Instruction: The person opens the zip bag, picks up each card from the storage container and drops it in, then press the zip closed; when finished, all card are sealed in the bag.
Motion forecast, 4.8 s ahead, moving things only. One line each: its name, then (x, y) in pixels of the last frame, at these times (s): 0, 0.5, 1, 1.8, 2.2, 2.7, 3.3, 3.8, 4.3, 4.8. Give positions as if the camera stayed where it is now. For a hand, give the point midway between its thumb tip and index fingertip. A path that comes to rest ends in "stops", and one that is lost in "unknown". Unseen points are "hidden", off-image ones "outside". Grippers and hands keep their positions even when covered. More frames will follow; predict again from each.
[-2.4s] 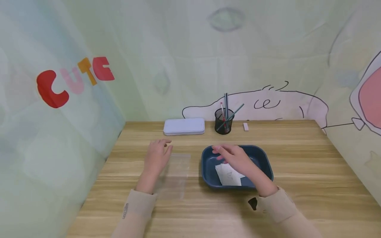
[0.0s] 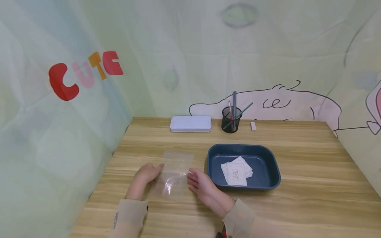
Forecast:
clear plastic zip bag: (174, 175) (175, 177) (175, 170) (196, 162) (205, 168) (205, 167) (214, 170) (199, 171) (225, 153) (221, 154)
left hand: (153, 169) (154, 168) (155, 162) (174, 153) (183, 142) (190, 140) (206, 156) (207, 152) (215, 160) (217, 163)
right hand: (183, 169) (182, 172) (178, 166) (196, 155) (203, 161) (208, 170) (212, 170) (207, 175) (220, 159) (217, 164)

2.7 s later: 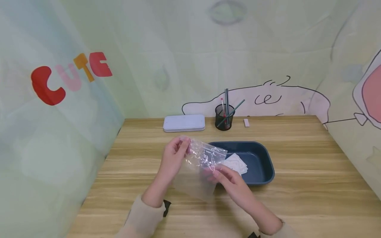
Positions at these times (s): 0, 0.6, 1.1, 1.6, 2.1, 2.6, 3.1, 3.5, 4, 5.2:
clear plastic zip bag: (198, 168) (207, 171) (191, 173) (217, 153) (213, 154) (213, 157) (212, 160) (210, 168) stops
left hand: (184, 140) (200, 156) (201, 151) (209, 159) (211, 162) (212, 164) (209, 167) (202, 173) stops
right hand: (202, 170) (207, 169) (202, 174) (214, 158) (212, 163) (211, 168) (210, 172) (207, 173) (204, 176) (205, 172)

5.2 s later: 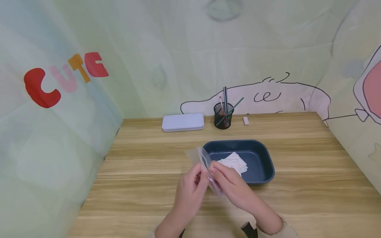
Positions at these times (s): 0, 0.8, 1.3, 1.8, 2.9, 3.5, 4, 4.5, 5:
clear plastic zip bag: (205, 168) (199, 161) (201, 163) (199, 166) (191, 171) (179, 166) (177, 168) stops
left hand: (200, 175) (199, 178) (205, 183) (206, 172) (207, 170) (190, 161) (189, 165) stops
right hand: (203, 173) (204, 166) (200, 166) (198, 167) (196, 169) (222, 158) (226, 164) (227, 163) (223, 158)

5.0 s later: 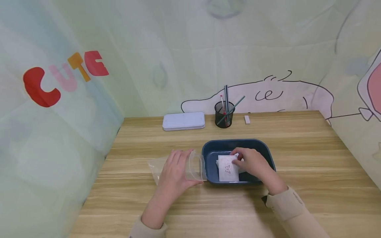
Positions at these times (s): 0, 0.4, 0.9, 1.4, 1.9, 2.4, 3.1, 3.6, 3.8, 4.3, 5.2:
white card with small drawing: (228, 169) (229, 170) (217, 152) (209, 154) (199, 162) (194, 166) hidden hidden hidden hidden hidden
left hand: (190, 165) (189, 165) (186, 163) (184, 162) (187, 162) (191, 163) (199, 166) (193, 165) (187, 164) stops
right hand: (224, 158) (226, 158) (225, 149) (219, 153) (208, 161) (197, 167) (192, 176) (202, 162) (221, 155) (231, 161) (232, 158)

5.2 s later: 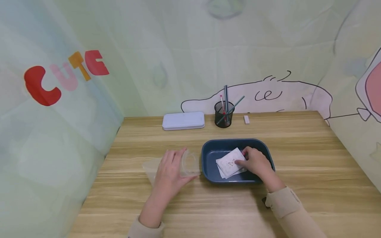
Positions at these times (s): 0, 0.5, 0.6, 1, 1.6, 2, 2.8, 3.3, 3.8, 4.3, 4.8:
white card with small drawing: (231, 162) (231, 159) (230, 158) (222, 146) (199, 152) (195, 154) (192, 163) (194, 169) (196, 172) hidden hidden
left hand: (184, 162) (184, 161) (183, 161) (184, 160) (183, 159) (184, 158) (190, 161) (195, 164) (197, 166) (195, 165) (186, 162)
right hand: (232, 158) (233, 152) (233, 150) (230, 142) (214, 148) (211, 151) (197, 159) (189, 166) (191, 170) (193, 166) (226, 159)

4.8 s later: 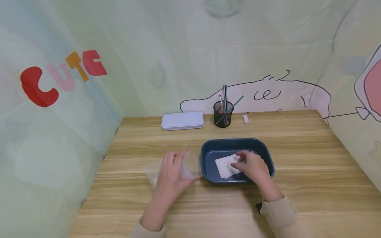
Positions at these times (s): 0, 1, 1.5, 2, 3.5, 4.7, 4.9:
white card with small drawing: (229, 165) (230, 164) (231, 162) (229, 158) (205, 163) (197, 168) (196, 169)
left hand: (185, 163) (185, 162) (184, 162) (184, 162) (189, 162) (192, 165) (193, 165)
right hand: (225, 159) (230, 161) (233, 158) (232, 148) (210, 153) (197, 157) (194, 158)

